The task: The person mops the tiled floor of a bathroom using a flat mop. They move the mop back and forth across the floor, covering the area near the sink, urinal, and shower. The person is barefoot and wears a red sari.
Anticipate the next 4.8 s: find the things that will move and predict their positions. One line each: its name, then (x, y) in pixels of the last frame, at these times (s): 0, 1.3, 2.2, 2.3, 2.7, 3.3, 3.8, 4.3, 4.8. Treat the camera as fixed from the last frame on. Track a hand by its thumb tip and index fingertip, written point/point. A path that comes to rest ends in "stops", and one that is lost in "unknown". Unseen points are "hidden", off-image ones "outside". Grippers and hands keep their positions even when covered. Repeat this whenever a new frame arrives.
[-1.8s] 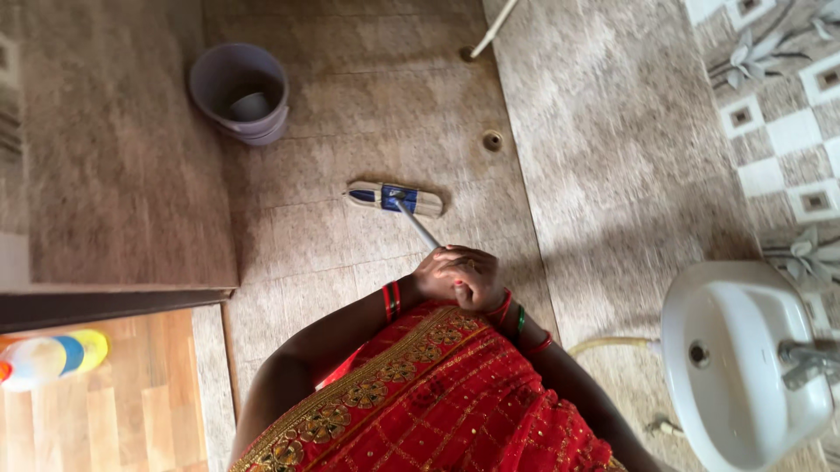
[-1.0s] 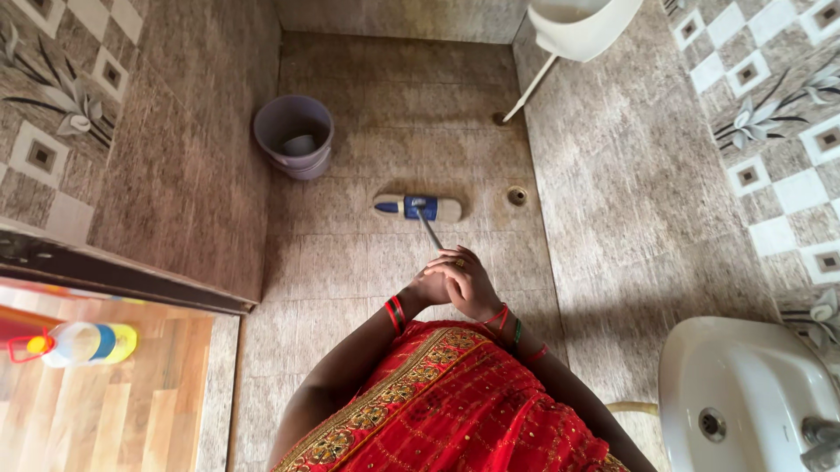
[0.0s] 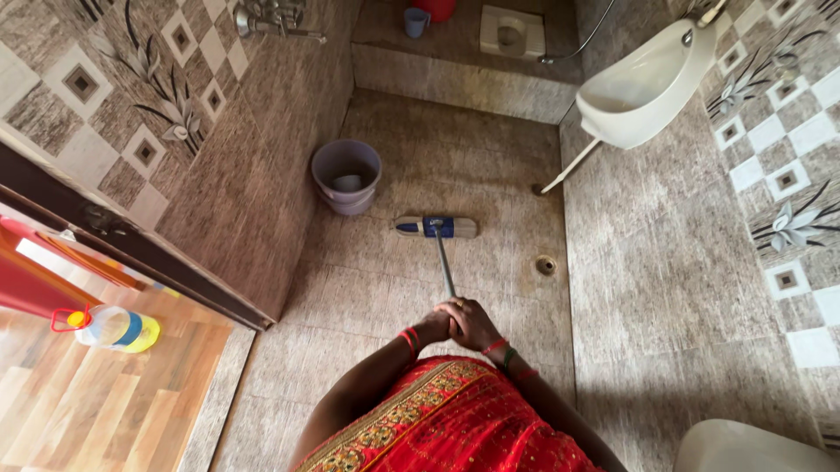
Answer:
blue and white flat mop: (437, 228) (450, 241) (468, 283) (477, 274) (497, 252) (538, 297) (542, 272) (545, 266) (543, 304)
left hand: (464, 326)/(469, 320) (459, 314)/(463, 303) (449, 338)/(460, 331) (454, 338)/(464, 331) (467, 345)/(476, 337) (485, 377)/(491, 366) (468, 354)/(476, 352) (473, 368)/(483, 367) (479, 365)/(483, 362)
right hand: (451, 322)/(439, 307) (437, 304)/(433, 300) (442, 329)/(437, 328) (441, 326)/(432, 321) (458, 336)/(455, 332) (478, 352)/(473, 343) (475, 347)/(472, 334) (480, 355)/(479, 340) (493, 352)/(487, 345)

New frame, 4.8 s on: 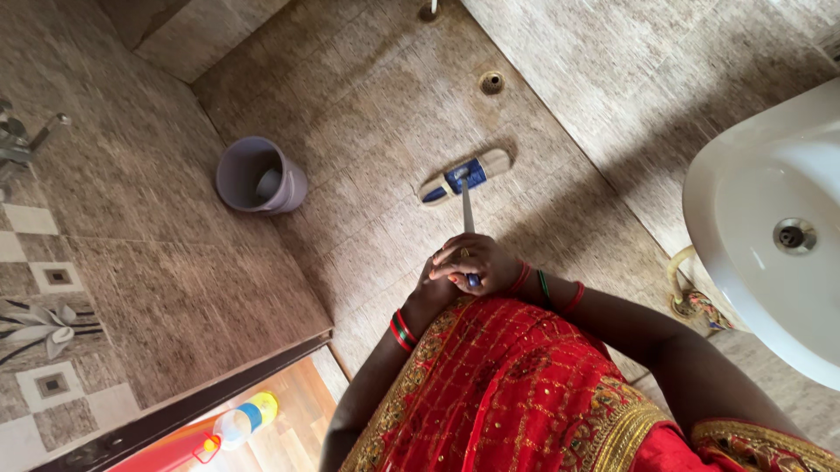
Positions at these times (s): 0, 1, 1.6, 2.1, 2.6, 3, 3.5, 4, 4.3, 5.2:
blue and white flat mop: (465, 177) (437, 173) (417, 174) (407, 148) (399, 225) (373, 187) (356, 189) (362, 256) (362, 250) (358, 227)
left hand: (468, 265)/(471, 257) (484, 243)/(480, 236) (497, 224)/(501, 213) (501, 213)/(501, 208) (512, 221)/(512, 228) (496, 208)/(487, 203) (478, 227)/(465, 209) (465, 255)/(463, 237) (462, 249)/(459, 240) (452, 236)/(447, 234)
right hand: (448, 274)/(438, 275) (469, 277)/(487, 275) (473, 248)/(488, 251) (481, 237)/(490, 241) (518, 244)/(513, 250) (477, 218)/(482, 225) (458, 245)/(469, 247) (438, 283)/(448, 276) (433, 280)/(444, 272) (417, 262)/(432, 258)

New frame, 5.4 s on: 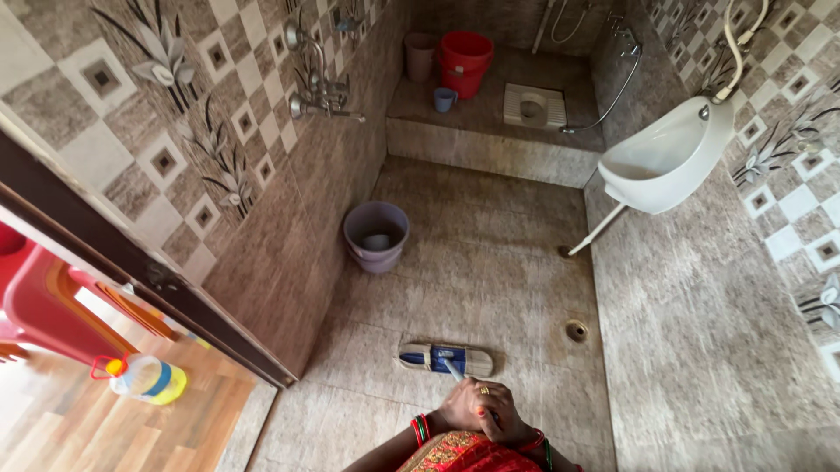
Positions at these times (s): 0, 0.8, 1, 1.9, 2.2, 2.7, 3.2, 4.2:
blue and white flat mop: (446, 359) (460, 305) (454, 315) (470, 302) (472, 301) (485, 347) (492, 329) (487, 347)
left hand: (497, 415)/(493, 410) (473, 408)/(469, 405) (479, 406)/(475, 404) (474, 389)/(475, 379) (474, 418)/(482, 400) (492, 427)/(517, 410) (491, 412)/(498, 408) (499, 444)/(502, 437)
right hand: (476, 409)/(482, 412) (442, 414)/(452, 418) (449, 409)/(456, 416) (442, 390)/(448, 394) (436, 422)/(448, 429) (464, 409)/(462, 394) (455, 407)/(457, 400) (446, 424)/(444, 416)

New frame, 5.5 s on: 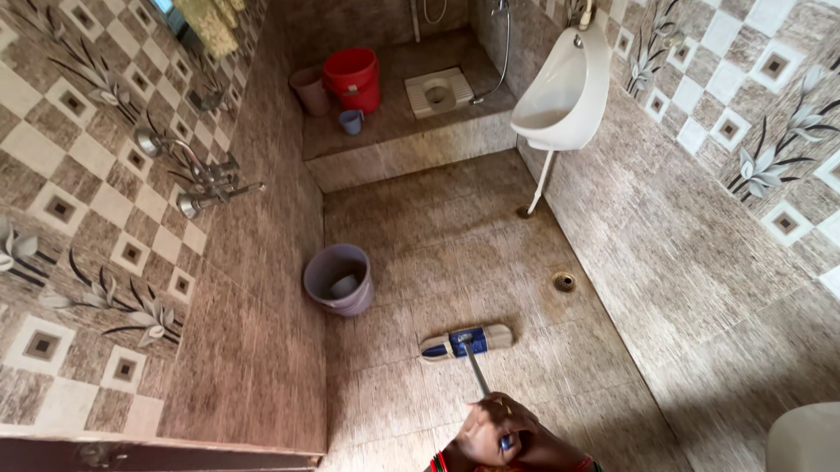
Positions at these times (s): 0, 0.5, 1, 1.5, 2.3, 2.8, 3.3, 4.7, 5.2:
blue and white flat mop: (467, 342) (458, 310) (461, 324) (459, 327) (464, 324) (467, 325) (456, 310) (464, 321) (471, 370)
left hand: (515, 432)/(527, 420) (503, 404)/(508, 405) (517, 431)/(522, 415) (512, 458)/(513, 451) (514, 444)/(521, 433) (525, 461)/(530, 442) (513, 430)/(512, 419) (522, 440)/(519, 428) (527, 437)/(528, 431)
right hand: (491, 433)/(491, 423) (518, 429)/(526, 423) (479, 442)/(475, 429) (487, 464)/(475, 465) (505, 451)/(491, 444) (510, 452)/(493, 452) (502, 431)/(487, 423) (515, 444)/(505, 437) (518, 449)/(508, 442)

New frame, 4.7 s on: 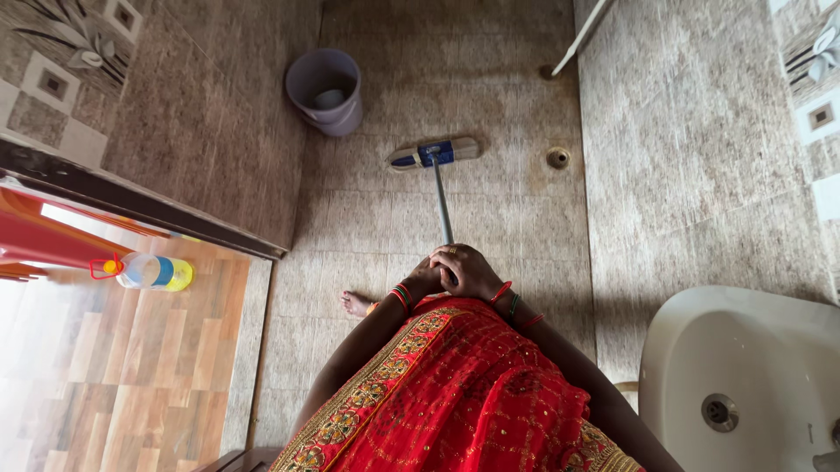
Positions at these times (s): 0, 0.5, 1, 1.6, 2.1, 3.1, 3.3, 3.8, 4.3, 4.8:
blue and white flat mop: (434, 155) (424, 197) (420, 198) (416, 152) (417, 199) (404, 163) (399, 180) (390, 200) (375, 161) (341, 197)
left hand: (455, 279)/(457, 270) (458, 274)/(462, 270) (465, 266)/(470, 260) (455, 263)/(461, 256) (452, 256)/(459, 259) (452, 264)/(451, 259) (453, 264)/(457, 258) (451, 269)/(456, 264) (439, 259)/(441, 253) (434, 265)/(437, 254)
right hand: (442, 270)/(435, 263) (439, 265)/(432, 258) (439, 262)/(436, 266) (436, 263)/(422, 252) (426, 272)/(416, 269) (427, 267)/(414, 259) (429, 266)/(416, 263) (420, 276)/(421, 278) (409, 263)/(396, 250) (388, 259)/(380, 251)

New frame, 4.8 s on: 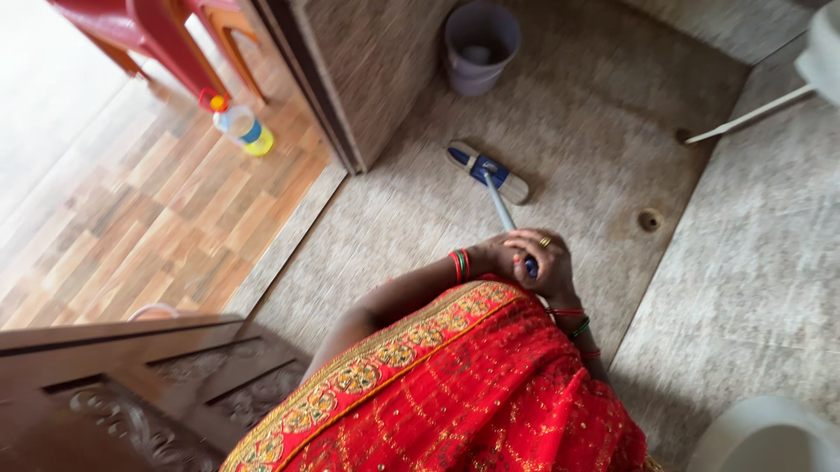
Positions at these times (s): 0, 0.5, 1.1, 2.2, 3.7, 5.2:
blue and white flat mop: (488, 172) (485, 180) (493, 160) (502, 158) (515, 179) (541, 161)
left hand: (524, 277)/(531, 268) (513, 276)/(514, 270) (489, 272)/(491, 268) (477, 272)/(482, 271) (446, 278)/(465, 277) (453, 240)/(461, 240)
right hand: (515, 256)/(510, 244) (496, 249)/(486, 246) (468, 257)/(464, 238) (456, 261)/(450, 243) (428, 259)/(423, 247) (386, 382)/(371, 343)

